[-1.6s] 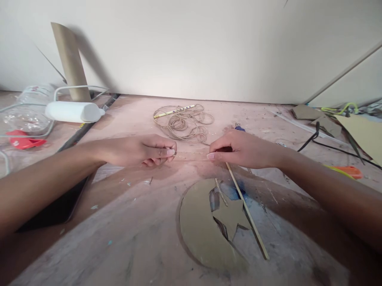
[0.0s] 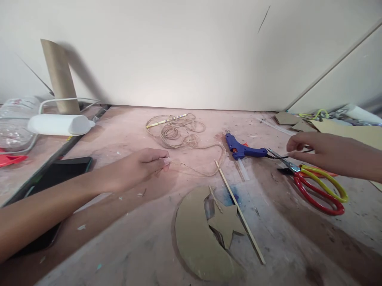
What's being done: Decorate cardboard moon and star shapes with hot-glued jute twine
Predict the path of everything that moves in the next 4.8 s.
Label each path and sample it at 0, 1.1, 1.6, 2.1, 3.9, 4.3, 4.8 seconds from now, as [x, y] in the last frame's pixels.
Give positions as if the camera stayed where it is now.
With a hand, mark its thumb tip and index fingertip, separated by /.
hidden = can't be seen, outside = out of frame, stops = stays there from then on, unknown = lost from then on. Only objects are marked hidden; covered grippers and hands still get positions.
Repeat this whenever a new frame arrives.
red and yellow handled scissors: [310, 181] hidden hidden hidden [243, 125] [246, 127] [249, 130]
cardboard crescent moon: [193, 237] [193, 237] [193, 237] [193, 237] [178, 245] [186, 263] [186, 267]
cardboard star: [226, 223] [226, 223] [226, 223] [226, 223] [212, 222] [228, 249] [229, 251]
left hand: [175, 163]/[159, 172] [164, 151]/[151, 171] [153, 151]/[150, 172] [157, 166]/[152, 186] [177, 184]/[172, 201] [185, 206]/[175, 218] [179, 204]/[174, 216]

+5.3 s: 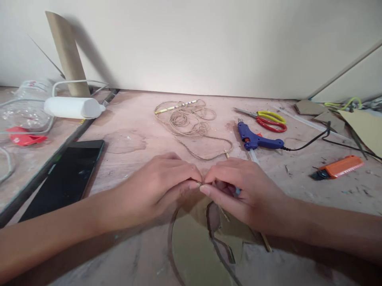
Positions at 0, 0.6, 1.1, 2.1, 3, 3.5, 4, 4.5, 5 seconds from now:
blue hot glue gun: [252, 139] [252, 138] [267, 195] [259, 197] [266, 204] [269, 205] [266, 209] [259, 160] [250, 139]
short piece of jute twine: [201, 182] [161, 155] [160, 154] [161, 155] [162, 153] [161, 153] [162, 153] [161, 156] [157, 162]
left hand: [195, 181]/[197, 194] [191, 192]/[183, 208] [194, 210]/[174, 217] [195, 213]/[178, 226] [197, 209]/[179, 223] [195, 213]/[178, 225] [197, 211]/[178, 222] [190, 221]/[178, 236] [182, 229]/[175, 239]
right hand: [204, 183]/[210, 195] [265, 146]/[253, 137] [252, 197]/[242, 184] [246, 200]/[246, 197] [253, 205]/[252, 201] [253, 208]/[256, 203] [250, 210]/[257, 205] [255, 167]/[252, 151] [261, 143]/[251, 133]

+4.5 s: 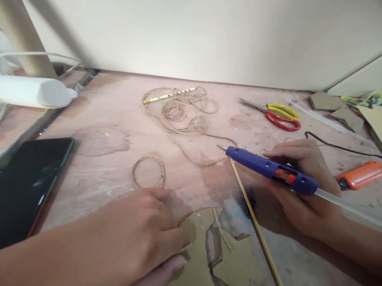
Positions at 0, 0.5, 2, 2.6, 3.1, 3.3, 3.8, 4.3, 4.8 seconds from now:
blue hot glue gun: [272, 170] [257, 138] [259, 147] stops
short piece of jute twine: [149, 161] [143, 169] [149, 172] [149, 167] stops
left hand: [183, 249]/[166, 274] [173, 256]/[162, 283] [203, 220]/[202, 233] [193, 218]/[188, 245] [191, 212]/[190, 243] [191, 210]/[191, 242] [194, 212]/[195, 241] [192, 210]/[195, 239] [195, 211]/[197, 234]
right hand: [264, 176]/[265, 160] [269, 144]/[258, 132] [222, 222]/[222, 248] [215, 229]/[216, 251] [222, 238]/[223, 264] [225, 239]/[217, 257] [224, 241]/[216, 259] [229, 246]/[218, 264] [225, 242]/[215, 258]

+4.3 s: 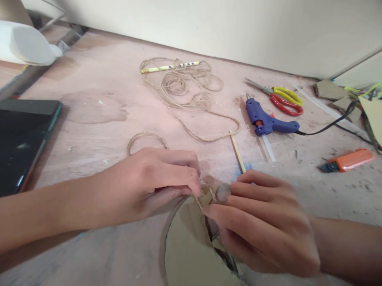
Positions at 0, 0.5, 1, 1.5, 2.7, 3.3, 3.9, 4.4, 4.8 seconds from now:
short piece of jute twine: [147, 136] [147, 136] [146, 136] [146, 136] [146, 136] [146, 136] [175, 175] [165, 166] [158, 160]
left hand: [191, 179]/[193, 204] [193, 181]/[194, 201] [192, 183]/[192, 201] [192, 182]/[193, 202] [191, 182]/[192, 203] [191, 182]/[192, 201] [169, 184]/[169, 192] unknown
right hand: [224, 213]/[213, 226] [220, 209]/[210, 222] [222, 207]/[205, 215] [222, 206]/[205, 212] [224, 207]/[207, 216] [212, 214]/[207, 223] [224, 214]/[213, 223] [255, 137]/[249, 143] [269, 127]/[263, 119]

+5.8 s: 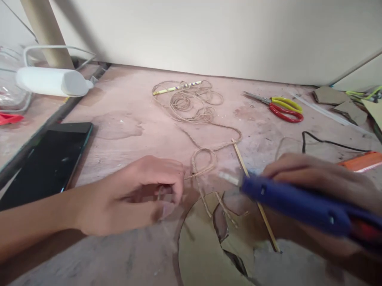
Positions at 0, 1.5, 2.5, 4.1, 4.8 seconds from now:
blue hot glue gun: [301, 207] [275, 264] [280, 271] outside outside
left hand: [176, 208]/[163, 216] [191, 210]/[201, 207] stops
right hand: [271, 203]/[264, 192] [254, 226]/[256, 241] [253, 229]/[261, 244] [266, 242]/[267, 253] [262, 248]/[284, 272]

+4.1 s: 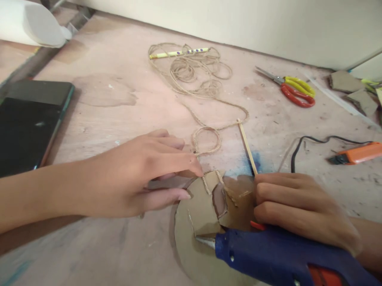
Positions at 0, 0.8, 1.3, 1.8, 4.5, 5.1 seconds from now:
blue hot glue gun: [284, 260] [286, 272] hidden hidden [291, 117] [291, 117]
short piece of jute twine: [204, 145] [204, 145] [204, 145] [204, 145] [175, 111] [171, 113]
left hand: [188, 185]/[197, 184] [189, 186]/[199, 185] [188, 185]/[198, 185] [184, 169]/[195, 173] [176, 170]/[170, 187] [186, 172]/[175, 184]
right hand: [264, 219]/[261, 229] [256, 225]/[274, 245] unknown

